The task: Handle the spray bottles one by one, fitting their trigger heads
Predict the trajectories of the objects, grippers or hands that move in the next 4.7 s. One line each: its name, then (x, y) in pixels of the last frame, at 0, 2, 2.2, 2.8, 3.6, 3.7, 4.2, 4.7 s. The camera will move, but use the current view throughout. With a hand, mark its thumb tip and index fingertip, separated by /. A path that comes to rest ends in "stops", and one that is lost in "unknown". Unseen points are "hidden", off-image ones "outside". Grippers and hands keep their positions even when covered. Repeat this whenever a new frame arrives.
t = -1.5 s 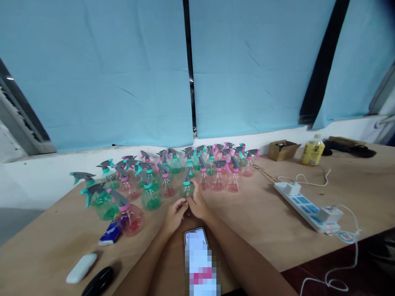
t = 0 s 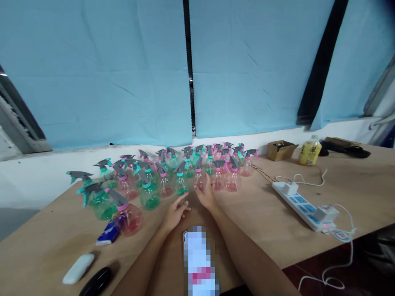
pink spray bottle: (200, 178) (186, 200) (187, 201) (194, 205) (196, 206) stops
left hand: (188, 202)/(188, 193) (177, 195)/(183, 193) unknown
right hand: (196, 186)/(206, 173) (194, 191)/(194, 194) (194, 192)/(197, 199) (191, 192)/(195, 193) (191, 197)/(186, 193) stops

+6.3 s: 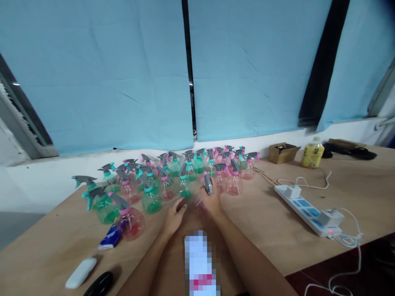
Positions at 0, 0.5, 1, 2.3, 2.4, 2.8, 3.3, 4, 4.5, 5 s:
pink spray bottle: (206, 193) (201, 190) (201, 188) (197, 179) stops
pink spray bottle: (220, 180) (220, 180) (220, 180) (220, 180) (220, 180) (220, 180) (218, 182) (219, 185) (217, 186) (201, 195)

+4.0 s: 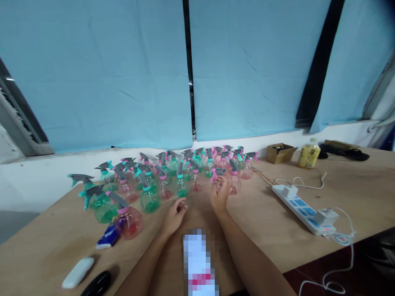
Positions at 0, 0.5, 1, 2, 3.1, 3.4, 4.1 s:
pink spray bottle: (218, 184) (216, 186) (201, 194) (202, 206) (196, 208) stops
right hand: (216, 183)/(219, 177) (213, 185)/(222, 177) (195, 190)/(200, 187) (195, 194)/(190, 187) (191, 197)/(186, 196) (191, 198)/(185, 194) (191, 197)/(184, 191)

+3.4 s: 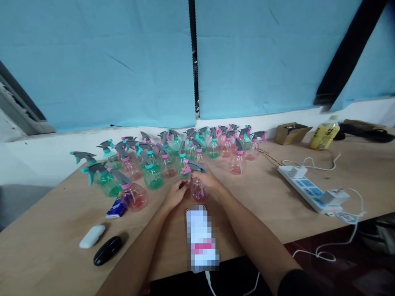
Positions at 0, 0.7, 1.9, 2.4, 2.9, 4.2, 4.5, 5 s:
pink spray bottle: (197, 186) (198, 186) (198, 184) (213, 162) (216, 159) stops
right hand: (192, 176)/(186, 172) (192, 175)/(185, 170) (192, 173)/(189, 172) (210, 164)/(213, 154) (214, 162)/(221, 155) (234, 160)/(247, 150) (233, 159)/(244, 152) (228, 158)/(237, 150)

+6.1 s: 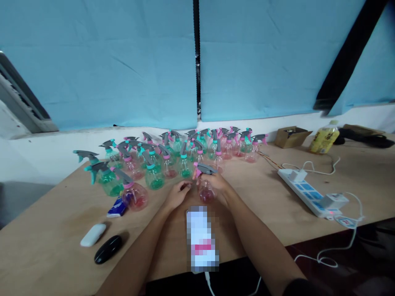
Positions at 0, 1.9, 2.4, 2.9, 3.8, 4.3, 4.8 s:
pink spray bottle: (206, 187) hidden hidden (205, 189) (223, 169) (231, 164) (233, 160)
pink spray bottle: (135, 194) (135, 194) (135, 194) (135, 194) (135, 194) (135, 194) (141, 188)
left hand: (191, 185)/(193, 184) (191, 185)/(194, 185) (191, 185)/(194, 185) (191, 185)/(194, 184) (177, 185)/(176, 178) unknown

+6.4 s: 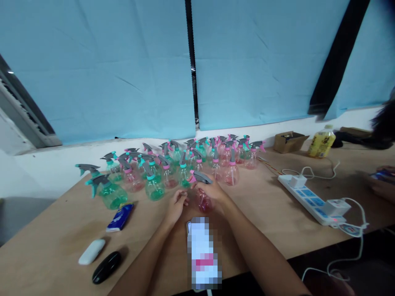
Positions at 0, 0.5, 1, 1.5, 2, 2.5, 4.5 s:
pink spray bottle: (204, 197) (205, 196) (205, 197) (204, 196) (203, 195) (203, 196) (187, 190)
left hand: (186, 193)/(188, 192) (189, 196)/(191, 198) (190, 197)/(192, 199) (191, 197)/(192, 199) (188, 197)/(188, 206) (189, 205)/(182, 210) (198, 201)/(199, 192)
right hand: (197, 185)/(190, 179) (199, 186)/(195, 185) (199, 187)/(195, 187) (199, 186)/(195, 187) (197, 186)/(196, 187) (196, 185)/(194, 185) (194, 179)/(191, 181)

